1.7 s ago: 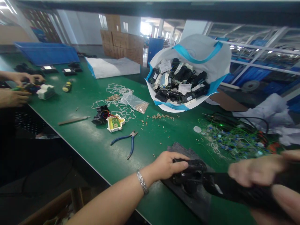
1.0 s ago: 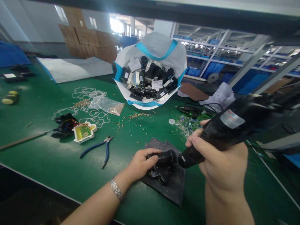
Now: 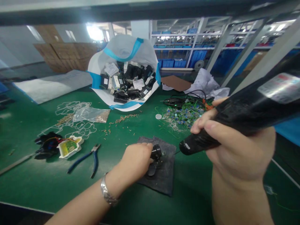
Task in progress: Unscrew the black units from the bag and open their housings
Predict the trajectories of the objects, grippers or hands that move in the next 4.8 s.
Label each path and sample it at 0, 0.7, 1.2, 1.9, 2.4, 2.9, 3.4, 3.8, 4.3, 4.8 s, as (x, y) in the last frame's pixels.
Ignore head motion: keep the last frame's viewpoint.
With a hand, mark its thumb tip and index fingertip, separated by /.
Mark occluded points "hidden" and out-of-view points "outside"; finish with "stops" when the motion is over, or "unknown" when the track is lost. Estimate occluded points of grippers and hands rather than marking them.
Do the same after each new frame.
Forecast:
black electric screwdriver: (248, 112) (214, 112) (209, 112) (193, 111) (234, 106) (222, 120) (229, 143) stops
black unit with white cover: (154, 158) (153, 162) (152, 165) (154, 167) (151, 162) (155, 146) (154, 146) (152, 147) (149, 144) (144, 137)
small seal with green wire: hidden (159, 173) (159, 173) (159, 173) (159, 173) (167, 141) (165, 134) (160, 138) (171, 123) hidden
left hand: (150, 159)/(151, 153) (140, 158)/(160, 156) (146, 158)/(161, 155) (148, 158)/(165, 153) (140, 153)/(156, 157) (150, 146)/(152, 138) (147, 147)/(149, 138) (147, 146)/(148, 137) (146, 145)/(147, 137) (142, 136)/(141, 130)
right hand: (206, 121)/(217, 105) (173, 127)/(181, 123) (168, 130)/(176, 123) (162, 129)/(166, 121) (208, 107)/(215, 102) (201, 127)/(201, 126) (165, 133)/(162, 133) (163, 136)/(162, 138) (176, 128)/(175, 131) (150, 135)/(150, 123)

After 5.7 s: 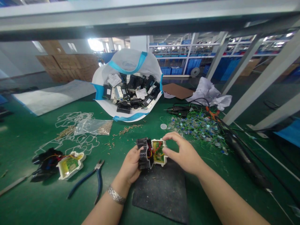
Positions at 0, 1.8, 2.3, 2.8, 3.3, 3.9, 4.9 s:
black unit with white cover: (151, 153) (150, 162) (145, 155) (146, 157) (136, 149) (139, 145) (143, 150)
thin white gasket: hidden hidden hidden (153, 165) (157, 167) (156, 165) (205, 150)
left hand: (148, 148)/(149, 145) (146, 153)/(147, 149) (133, 148)/(140, 143) (135, 146)/(141, 146) (128, 142)/(131, 141) (132, 144)/(140, 137) (136, 146)/(142, 146)
right hand: (163, 150)/(164, 142) (161, 148)/(166, 151) (157, 150)/(161, 150) (155, 149)/(157, 151) (148, 170)/(150, 163) (149, 172)/(147, 164) (207, 144)/(198, 145)

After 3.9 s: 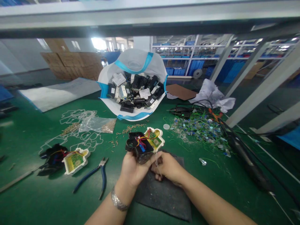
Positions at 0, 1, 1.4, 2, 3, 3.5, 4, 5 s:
black electric screwdriver: (249, 162) (249, 162) (249, 162) (249, 162) (243, 149) (241, 147) (298, 131) (280, 146)
black unit with white cover: (144, 144) (147, 148) (157, 159) (147, 152) (154, 165) (160, 174) (160, 177) (154, 172)
thin white gasket: (157, 164) (208, 151) (125, 113) (81, 151) stops
left hand: (137, 142)/(145, 136) (140, 144)/(147, 145) (150, 150)/(158, 151) (145, 144)/(152, 146) (150, 158)/(155, 153) (155, 191)/(170, 180) (168, 175)/(164, 155) (173, 186)/(171, 173)
right hand: (153, 171)/(151, 163) (211, 146)/(202, 146) (123, 105)/(119, 98) (155, 163)/(161, 166) unknown

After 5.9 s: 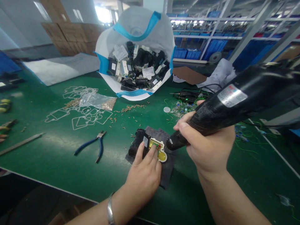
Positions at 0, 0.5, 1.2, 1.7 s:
black electric screwdriver: (225, 108) (204, 105) (205, 98) (207, 101)
black unit with white cover: (147, 147) (147, 146) (152, 139) (155, 135)
left hand: (159, 165)/(160, 159) (159, 165)/(161, 162) (161, 156)/(160, 159) (162, 155)/(160, 158)
right hand: (181, 121)/(196, 114) (173, 119)/(186, 109) (184, 109)/(193, 102) (187, 108)/(197, 104)

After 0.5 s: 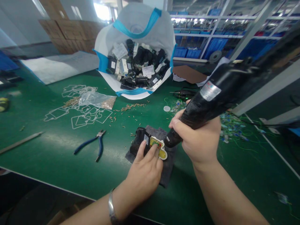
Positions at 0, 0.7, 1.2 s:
black electric screwdriver: (206, 103) (204, 97) (204, 100)
black unit with white cover: (147, 145) (152, 138) (155, 134)
left hand: (159, 164)/(161, 161) (161, 155)/(160, 158) (162, 154)/(160, 157)
right hand: (174, 118)/(187, 108) (185, 107)/(194, 101) (188, 107)/(198, 103)

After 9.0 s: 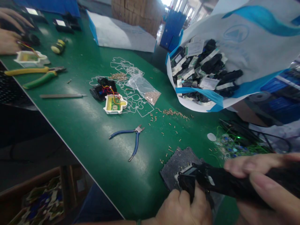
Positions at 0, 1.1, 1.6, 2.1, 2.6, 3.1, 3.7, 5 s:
black unit with white cover: (191, 180) (198, 182) (212, 196) (204, 184) (219, 180) (231, 178) (211, 175) (212, 179)
left hand: (199, 207)/(201, 197) (201, 212)/(201, 195) (201, 198)/(205, 182) (204, 180)/(199, 172) (225, 173)/(216, 162) (244, 168)/(228, 161) (215, 160)/(208, 160) (222, 152)/(218, 154)

